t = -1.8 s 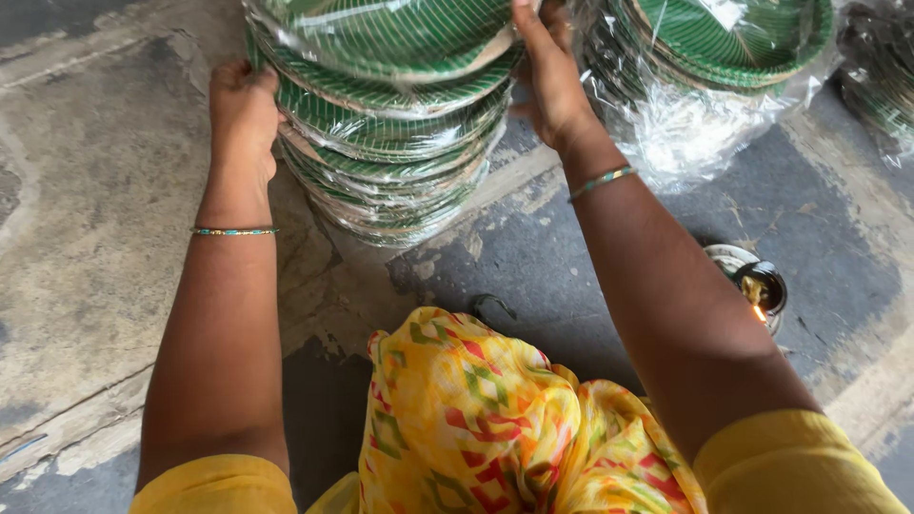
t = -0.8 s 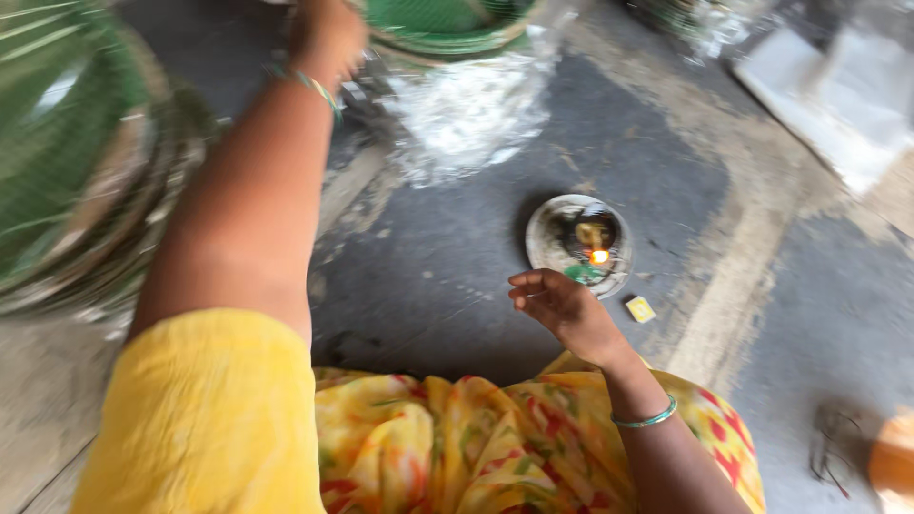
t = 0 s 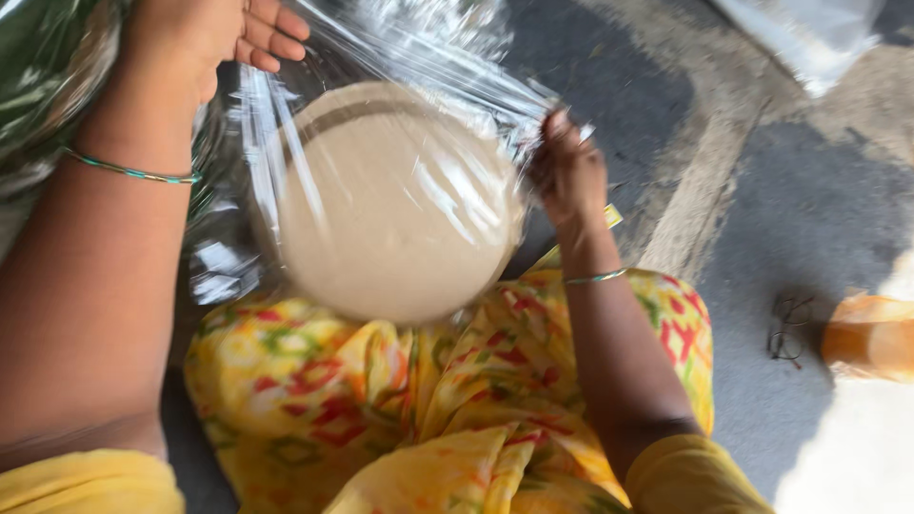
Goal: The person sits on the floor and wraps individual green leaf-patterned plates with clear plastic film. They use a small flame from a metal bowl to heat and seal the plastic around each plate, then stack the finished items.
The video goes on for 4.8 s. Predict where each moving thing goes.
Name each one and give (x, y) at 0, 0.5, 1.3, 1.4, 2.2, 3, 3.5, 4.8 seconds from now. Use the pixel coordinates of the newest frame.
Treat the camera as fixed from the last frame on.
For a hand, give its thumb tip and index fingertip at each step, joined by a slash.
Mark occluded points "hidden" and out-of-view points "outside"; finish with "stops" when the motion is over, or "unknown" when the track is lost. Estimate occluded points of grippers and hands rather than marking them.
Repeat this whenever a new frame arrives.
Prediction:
green leaf-patterned plate pack in clear plastic: (394, 203) (393, 165) (404, 190) (407, 209) (406, 200) (463, 229) (435, 229) (456, 223)
left hand: outside (282, 258)/(270, 268) (345, 224)/(349, 233) (328, 245)/(325, 247) (314, 110)/(306, 113) (446, 129)/(432, 130) (392, 132)/(382, 131) (397, 229)/(380, 204)
right hand: (559, 109)/(547, 130) (495, 213)/(494, 213) (505, 211)/(498, 218) (535, 223)/(529, 215) (506, 163)/(498, 174) (549, 196)/(566, 199) (501, 219)/(508, 204) (555, 183)/(554, 189)

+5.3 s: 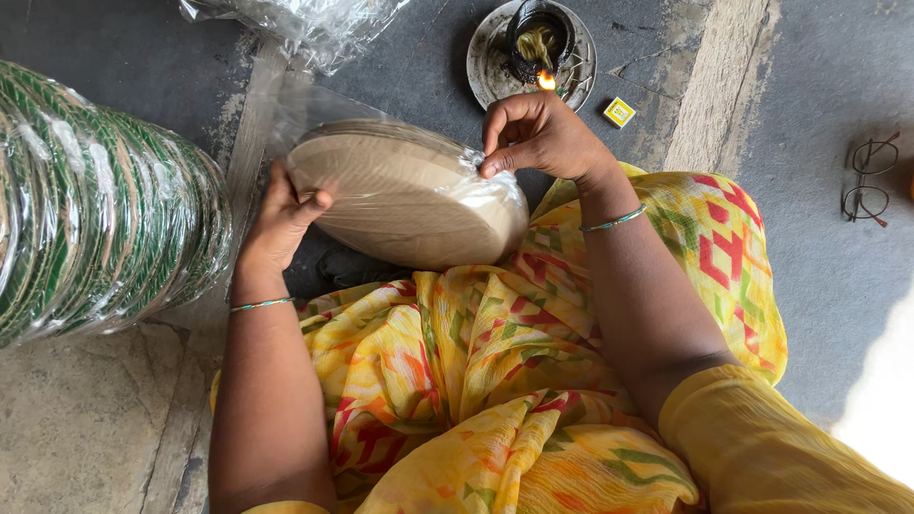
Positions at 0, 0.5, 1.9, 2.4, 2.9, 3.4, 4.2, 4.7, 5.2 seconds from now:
green leaf-patterned plate pack in clear plastic: (407, 194) (329, 152) (390, 166) (367, 264) (368, 240) (451, 174) (407, 246) (441, 190) (435, 150)
left hand: (323, 200)/(305, 156) (365, 243)/(339, 222) (354, 261)/(345, 264) (113, 130)/(139, 127) (241, 179)/(238, 175) (347, 137)/(343, 144) (408, 167)/(403, 164) (343, 122)/(339, 125) (372, 155)/(338, 142)
right hand: (486, 166)/(490, 152) (467, 114)/(456, 131) (496, 200)/(498, 192) (567, 99)/(540, 109) (453, 152)/(455, 148) (524, 86)/(542, 84) (425, 159)/(416, 155) (499, 103)/(492, 93) (529, 79)/(527, 76)

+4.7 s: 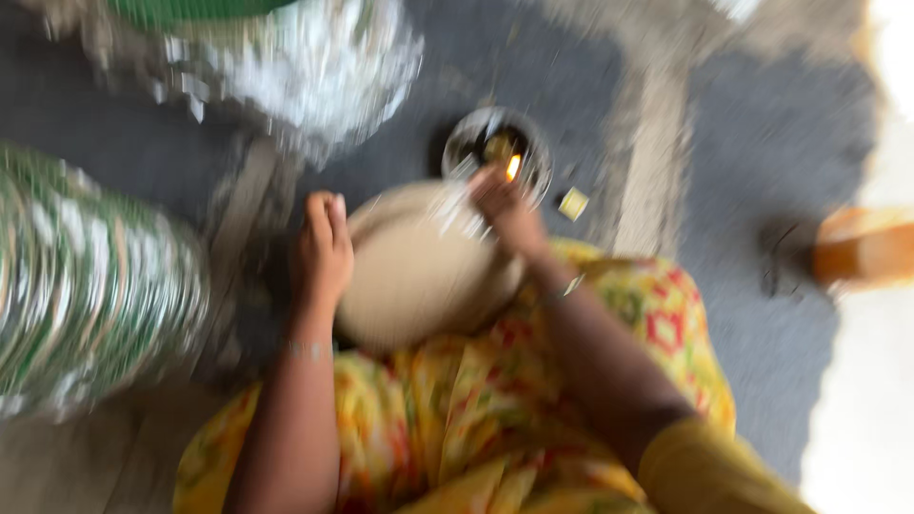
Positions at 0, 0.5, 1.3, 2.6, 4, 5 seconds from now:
green leaf-patterned plate pack in clear plastic: (424, 266) (419, 229) outside outside stops
green leaf-patterned plate pack in clear plastic: (200, 9) (200, 9) (200, 9) outside (361, 222) (362, 96)
left hand: (338, 203)/(333, 206) (361, 232)/(328, 220) outside outside (327, 299)/(321, 312) (231, 177)/(248, 193)
right hand: (477, 192)/(470, 183) (502, 173)/(500, 170) (443, 232)/(434, 206) (460, 220)/(466, 168) (440, 276)/(442, 280) (434, 203)/(429, 213)

